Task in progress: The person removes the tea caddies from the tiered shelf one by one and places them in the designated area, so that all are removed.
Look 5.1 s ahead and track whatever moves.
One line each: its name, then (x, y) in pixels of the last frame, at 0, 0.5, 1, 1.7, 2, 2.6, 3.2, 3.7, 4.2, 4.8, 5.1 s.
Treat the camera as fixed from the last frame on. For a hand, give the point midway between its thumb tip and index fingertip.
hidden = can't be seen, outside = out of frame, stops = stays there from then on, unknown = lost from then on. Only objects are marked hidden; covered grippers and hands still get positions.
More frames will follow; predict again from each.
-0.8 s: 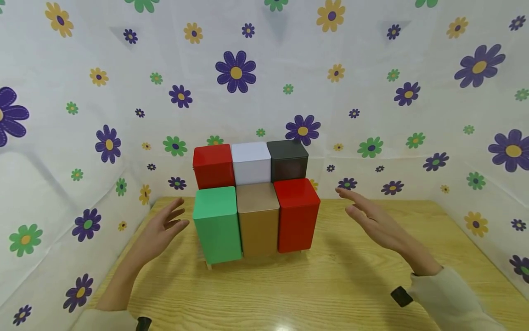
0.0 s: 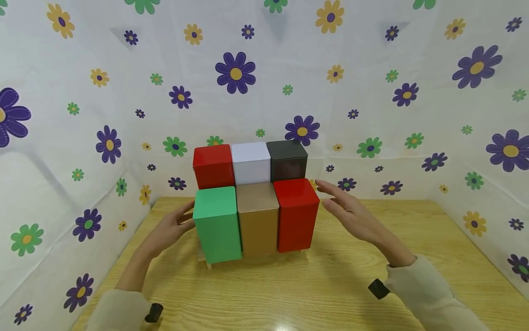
red tea caddy: (296, 214) (296, 214) (297, 214) (296, 215) (298, 217) (311, 222) (345, 215) (364, 210) (350, 205) (335, 198) (334, 196)
right hand: (319, 191) (313, 193) (310, 194) (308, 194) (309, 196) (321, 202) (360, 194) (378, 190) (362, 185) (346, 179) (344, 178)

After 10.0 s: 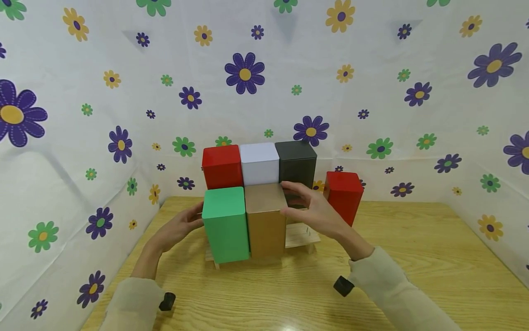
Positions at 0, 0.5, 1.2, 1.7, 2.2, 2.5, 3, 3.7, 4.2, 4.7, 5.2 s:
gold tea caddy: (266, 221) (267, 222) (268, 223) (285, 224) (312, 228) (327, 231) (357, 233) (397, 230) (403, 223) (393, 211) (384, 205)
right hand: (282, 196) (281, 198) (282, 201) (299, 201) (325, 204) (341, 206) (374, 208) (418, 205) (424, 199) (411, 188) (400, 184)

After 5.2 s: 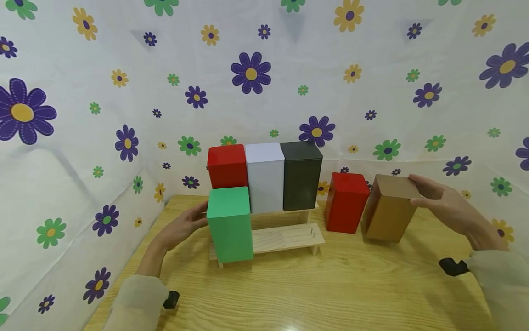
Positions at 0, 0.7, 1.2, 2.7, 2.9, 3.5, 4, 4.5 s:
right hand: (407, 186) (401, 184) (396, 186) (405, 179) (392, 185) (346, 199) (313, 207) (285, 205)

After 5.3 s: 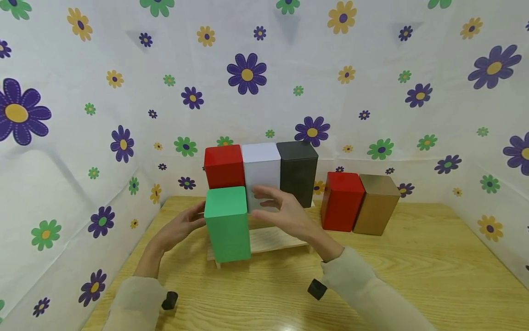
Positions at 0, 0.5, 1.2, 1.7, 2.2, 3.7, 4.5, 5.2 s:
green tea caddy: (227, 224) (228, 224) (227, 227) (227, 228) (225, 231) (312, 238) (360, 234) (393, 234)
right hand: (255, 200) (247, 198) (243, 203) (243, 202) (241, 207) (325, 211) (376, 211) (410, 211)

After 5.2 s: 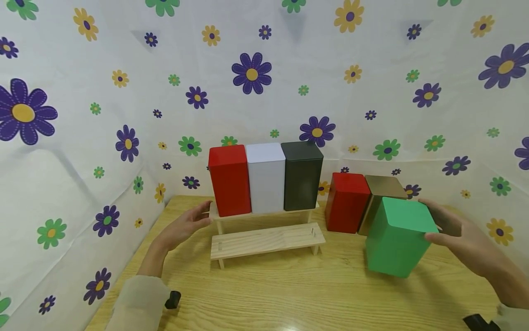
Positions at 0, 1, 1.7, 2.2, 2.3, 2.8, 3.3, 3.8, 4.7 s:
green tea caddy: (400, 236) (398, 236) (392, 231) stops
right hand: (417, 214) (414, 215) (411, 209) (411, 208) (411, 208) (417, 200) (402, 181) (363, 172) (328, 152)

